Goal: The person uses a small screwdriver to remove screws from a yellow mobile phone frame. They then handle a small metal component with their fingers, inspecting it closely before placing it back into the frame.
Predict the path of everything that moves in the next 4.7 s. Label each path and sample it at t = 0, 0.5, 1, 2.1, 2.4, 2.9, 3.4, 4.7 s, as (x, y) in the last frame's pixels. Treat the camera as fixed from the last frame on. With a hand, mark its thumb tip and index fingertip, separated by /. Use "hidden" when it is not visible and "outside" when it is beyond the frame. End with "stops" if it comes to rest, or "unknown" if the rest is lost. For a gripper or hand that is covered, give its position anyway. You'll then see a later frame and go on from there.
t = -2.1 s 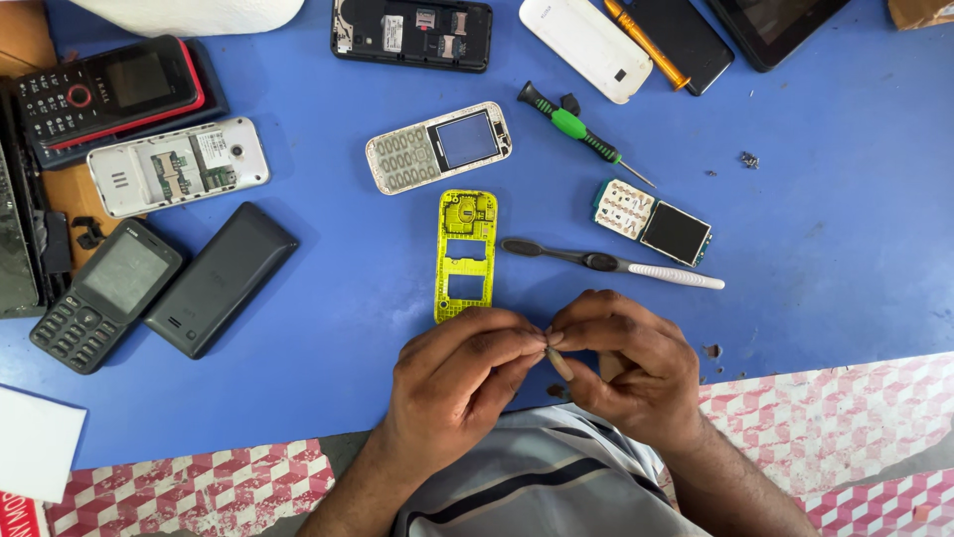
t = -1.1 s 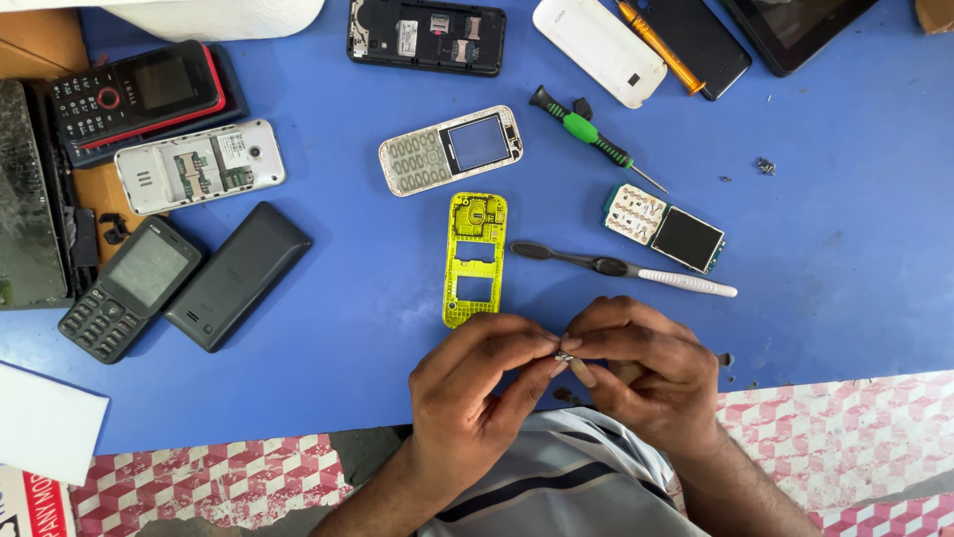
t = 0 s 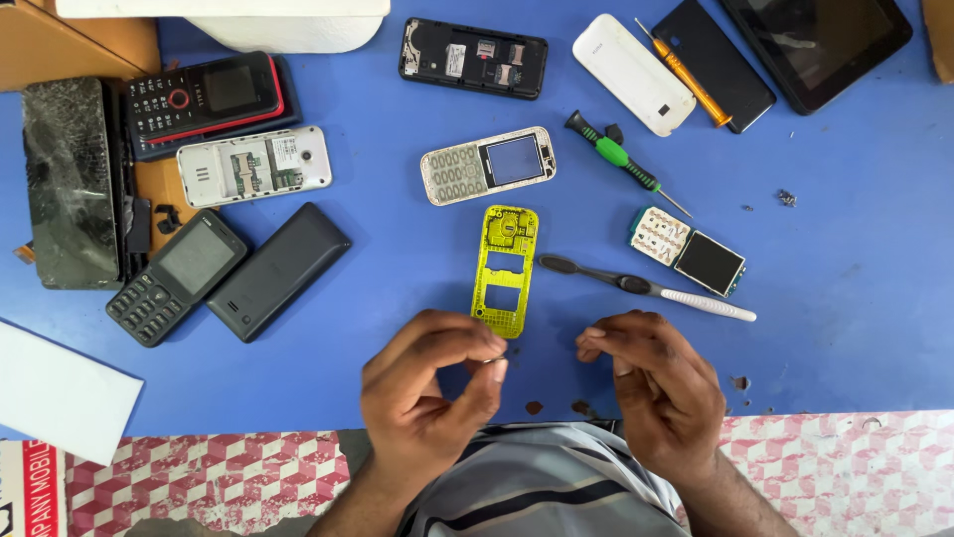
small metal component: (496, 359) (490, 352) (490, 355) (534, 399) (531, 400) (525, 405) (523, 388) (515, 386)
left hand: (499, 361)/(489, 346) (489, 352)/(480, 342) (487, 356)/(480, 342) (526, 414)/(523, 397) (521, 418)/(515, 405) (514, 423)/(505, 407) (512, 392)/(501, 380) (511, 391)/(504, 372)
right hand: (618, 350)/(598, 335) (594, 350)/(575, 334) (567, 362)/(562, 337) (549, 399)/(549, 380) (543, 401)/(545, 380) (540, 400)/(547, 375) (537, 385)/(538, 369) (521, 381)/(525, 371)

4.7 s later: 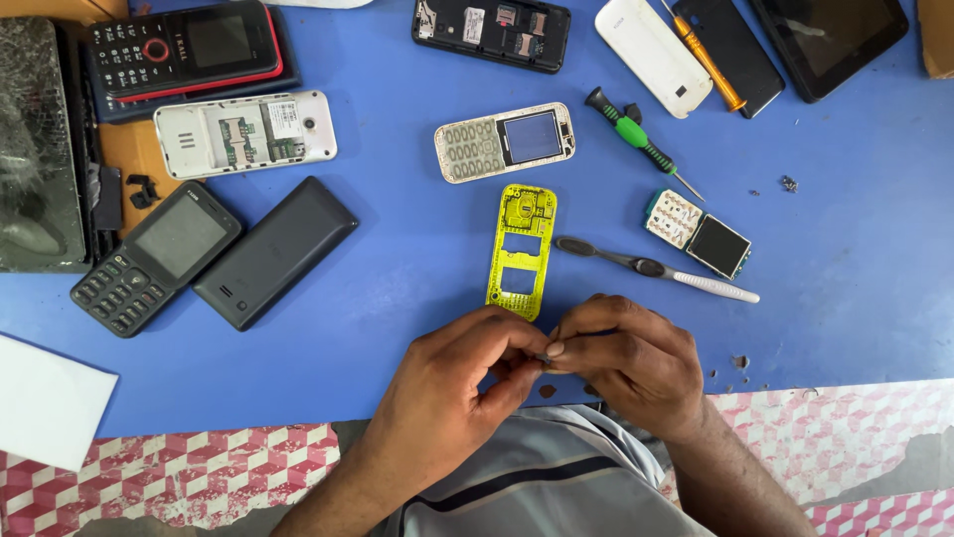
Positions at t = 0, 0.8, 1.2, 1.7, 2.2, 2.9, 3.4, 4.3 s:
small metal component: (546, 362) (561, 368) (559, 356) (561, 360) (559, 357) (554, 358) (548, 350) (523, 218)
left hand: (541, 368)/(535, 348) (557, 385)/(552, 361) (558, 369)/(546, 350) (556, 366)/(548, 349) (551, 368)/(545, 348) (552, 372)/(543, 348) (537, 364)/(537, 352) (517, 227)/(518, 219)
right hand: (549, 358)/(559, 345) (566, 375)/(577, 356) (568, 357)/(572, 346) (564, 371)/(569, 347) (563, 369)/(567, 345) (558, 363)/(565, 344) (559, 360)/(565, 340) (569, 361)/(578, 341)

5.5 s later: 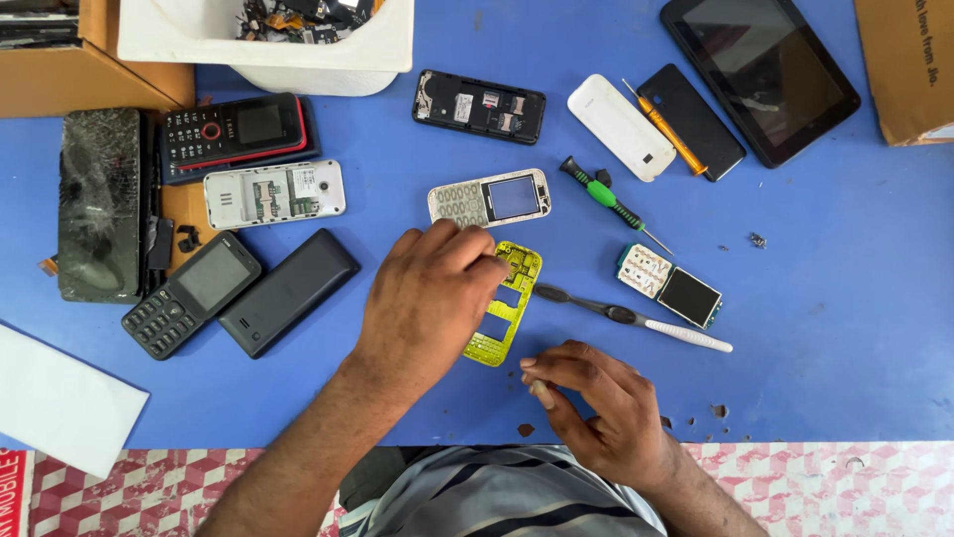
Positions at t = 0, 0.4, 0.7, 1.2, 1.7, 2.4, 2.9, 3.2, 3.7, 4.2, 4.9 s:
yellow phone frame: (501, 304) (488, 314) (489, 317) (501, 315) (503, 313) (504, 312) (506, 315) (502, 314) (498, 315) (498, 316) (489, 319)
left hand: (488, 286)/(491, 276) (479, 284)/(478, 284) (469, 285)/(469, 283) (475, 291)/(479, 288) (487, 284)/(491, 278) (471, 304)/(465, 298) (491, 323)/(481, 308) (497, 308)/(484, 293) (488, 271)/(475, 249) (496, 272)/(483, 254) (482, 271)/(470, 258)
right hand: (537, 384)/(536, 366) (484, 401)/(496, 358) (495, 385)/(496, 358) (478, 380)/(508, 351) (482, 378)/(512, 352) (488, 376)/(516, 352) (487, 377)/(515, 353) (485, 378)/(513, 351) (483, 380)/(511, 354) (485, 380)/(510, 354) (518, 357)/(523, 326)

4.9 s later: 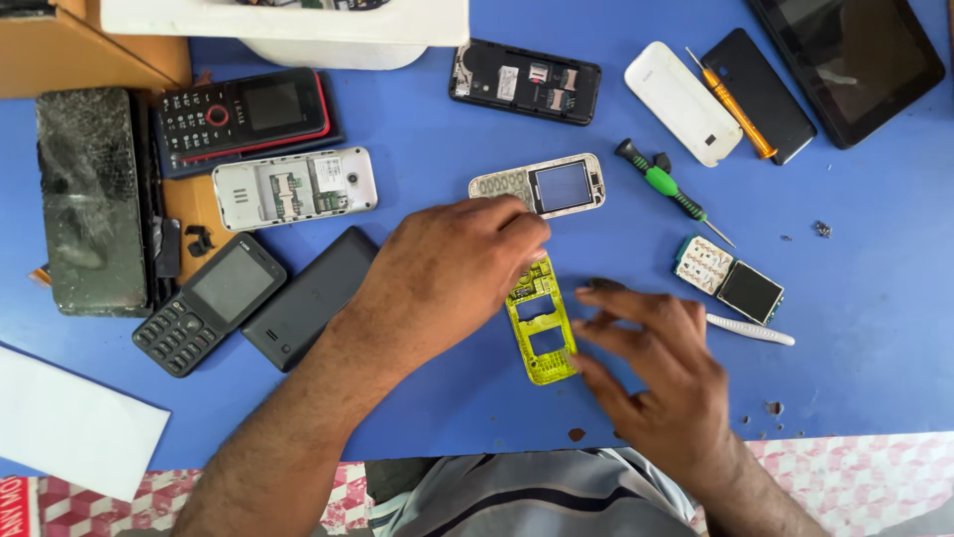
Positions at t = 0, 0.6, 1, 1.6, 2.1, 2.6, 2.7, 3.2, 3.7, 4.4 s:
yellow phone frame: (538, 318) (551, 311) (552, 312) (559, 308) stops
left hand: (533, 266)/(519, 251) (515, 281)/(517, 251) (507, 272)/(533, 254) (509, 285)/(514, 262) (507, 272)/(516, 258) (506, 277)/(514, 261) (507, 276)/(516, 260) (510, 278)/(518, 264) (513, 290)/(518, 267) (517, 289)/(520, 254)
right hand: (575, 360)/(585, 330) (551, 292)/(586, 286) (563, 291)/(579, 294) (556, 290)/(572, 290) (553, 290)/(566, 287) (554, 292)/(570, 291) (560, 293)/(568, 291) (550, 295)/(563, 289) (562, 278)/(573, 279) (564, 260)/(578, 249)

